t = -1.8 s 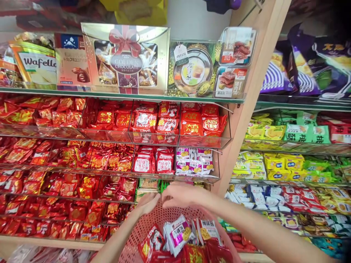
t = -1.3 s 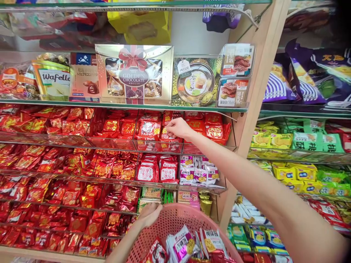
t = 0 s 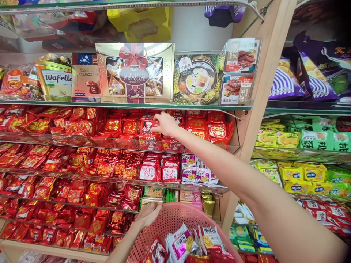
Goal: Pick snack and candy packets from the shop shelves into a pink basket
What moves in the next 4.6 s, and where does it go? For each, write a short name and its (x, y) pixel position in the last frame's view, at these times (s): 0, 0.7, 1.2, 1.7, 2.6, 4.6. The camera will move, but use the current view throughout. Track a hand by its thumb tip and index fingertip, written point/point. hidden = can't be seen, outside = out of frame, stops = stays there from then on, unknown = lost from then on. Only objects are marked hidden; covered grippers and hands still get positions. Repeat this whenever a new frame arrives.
pink plastic basket: (181, 248) (178, 248) (181, 254) outside outside outside
red LOVE snack packet: (149, 128) (161, 128) (185, 236) (183, 233) (169, 236) outside
left hand: (160, 204)/(158, 215) (160, 204)/(157, 215) (163, 203)/(159, 214) (167, 204)/(162, 214) (166, 203)/(165, 212) (167, 206)/(165, 217)
right hand: (150, 129)/(154, 122) (166, 132)/(168, 131) (188, 229)/(184, 223) (187, 225)/(183, 220) (172, 233)/(170, 226) (154, 262)/outside

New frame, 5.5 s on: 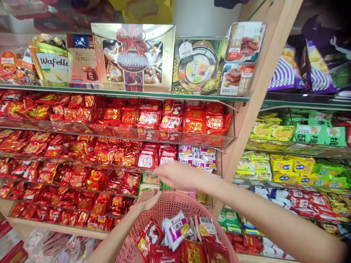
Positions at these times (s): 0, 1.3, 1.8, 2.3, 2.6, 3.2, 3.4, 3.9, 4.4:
pink plastic basket: (177, 240) (167, 219) (167, 220) (168, 224) (168, 226) (169, 241) (169, 246) (171, 249) (173, 254)
red LOVE snack packet: (149, 238) (144, 225) (143, 226) (142, 228) (143, 230) (145, 232) (146, 232) (148, 232) (148, 234)
red LOVE snack packet: (149, 118) (149, 118) (148, 117) (150, 107) (150, 108) (167, 196) (173, 223) (184, 243) (183, 245)
left hand: (160, 190)/(157, 200) (152, 191)/(149, 201) (151, 190)/(149, 200) (152, 189)/(149, 199) (154, 189)/(150, 199) (157, 189)/(153, 197) (158, 190)/(153, 197) (160, 190)/(155, 198) (161, 191)/(155, 199)

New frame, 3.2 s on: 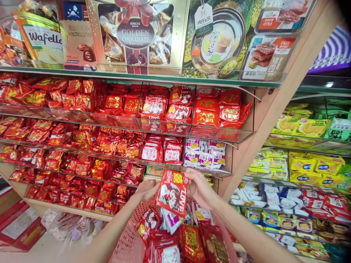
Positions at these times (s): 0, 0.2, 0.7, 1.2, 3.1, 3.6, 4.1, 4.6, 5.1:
pink plastic basket: (173, 234) (173, 238) (174, 241) (176, 246) (176, 257) (178, 258) (178, 253) (179, 248) (182, 242)
red LOVE snack packet: (172, 191) (177, 218) (188, 237) (187, 239) (147, 235) (151, 236) (152, 230) (154, 228) (159, 225)
left hand: (161, 182)/(157, 189) (162, 183)/(156, 190) (164, 183)/(158, 190) (164, 184)/(158, 191) (162, 186)/(159, 194) (163, 187)/(159, 194) (165, 185)/(162, 191) (167, 184)/(165, 191) (173, 184)/(168, 192)
right hand: (183, 174)/(190, 180) (183, 196)/(188, 200) (187, 210)/(190, 213) (183, 213)/(179, 220) (133, 239)/(138, 232) (147, 237)/(140, 234) (167, 229)/(168, 222) (172, 187)/(172, 192) (179, 179)/(181, 189)

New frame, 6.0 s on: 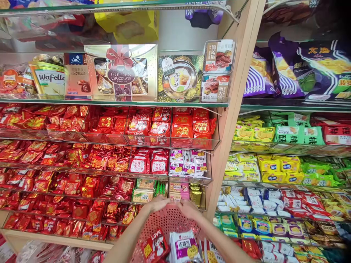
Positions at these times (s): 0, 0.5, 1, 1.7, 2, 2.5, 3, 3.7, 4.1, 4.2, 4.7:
pink plastic basket: (173, 247) (161, 231) (155, 229) (148, 226) (149, 229) (149, 228) (151, 225) (150, 227) (150, 228) (151, 231) (144, 250)
red LOVE snack packet: (155, 247) (141, 230) (137, 226) (131, 222) (129, 223) (131, 222) (133, 220) (131, 221) (131, 223) stops
red LOVE snack packet: (162, 115) (162, 115) (162, 115) (162, 115) (162, 115) (162, 115) (161, 115) (162, 115) (161, 113) (158, 114) (136, 196)
left hand: (172, 200)/(167, 209) (163, 196)/(158, 201) unknown
right hand: (176, 199)/(179, 207) (169, 199)/(172, 199) (166, 133)/(166, 134) (167, 118)/(168, 121) (167, 116)/(168, 119) (166, 117)/(167, 119) (169, 116)/(170, 119) (166, 115)/(168, 117) (167, 114)/(165, 118) (164, 116)/(163, 121) (148, 186)/(148, 192)

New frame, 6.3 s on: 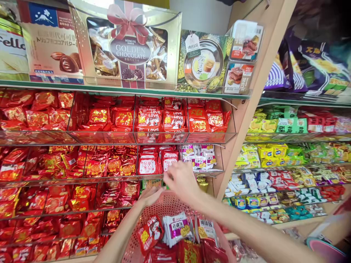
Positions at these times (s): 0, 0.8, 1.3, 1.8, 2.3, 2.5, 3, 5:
pink plastic basket: (174, 237) (172, 226) (169, 225) (165, 224) (166, 224) (167, 223) (166, 225) hidden
red LOVE snack packet: (150, 233) (149, 228) (147, 229) (145, 229) (143, 229) (144, 228) (143, 230) hidden
red LOVE snack packet: (173, 104) (173, 104) (173, 104) (173, 104) (170, 104) (167, 104) (167, 104) (153, 225)
right hand: (167, 172)/(169, 179) (178, 113)/(175, 110) (168, 109)/(165, 110) (164, 109)/(164, 110) (169, 105)/(167, 105) (166, 105)/(164, 105) (165, 108)/(163, 108) (161, 245)/(143, 210)

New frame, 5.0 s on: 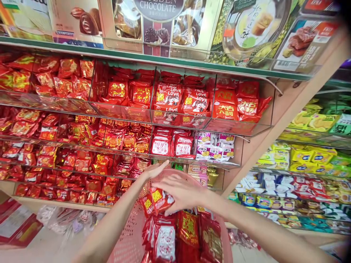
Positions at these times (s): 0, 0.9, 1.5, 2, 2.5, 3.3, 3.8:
pink plastic basket: hidden (171, 228) (173, 225) (175, 214) (177, 205) (173, 198) (172, 198)
red LOVE snack packet: (161, 199) (151, 204) (151, 204) (152, 203) (152, 201) (154, 198) (153, 198)
right hand: (166, 217)/(152, 184) (156, 217)/(144, 194) (160, 219)/(145, 193) (169, 193)/(154, 170) (205, 95)/(200, 89) (198, 85)/(193, 86) (184, 86)/(175, 85)

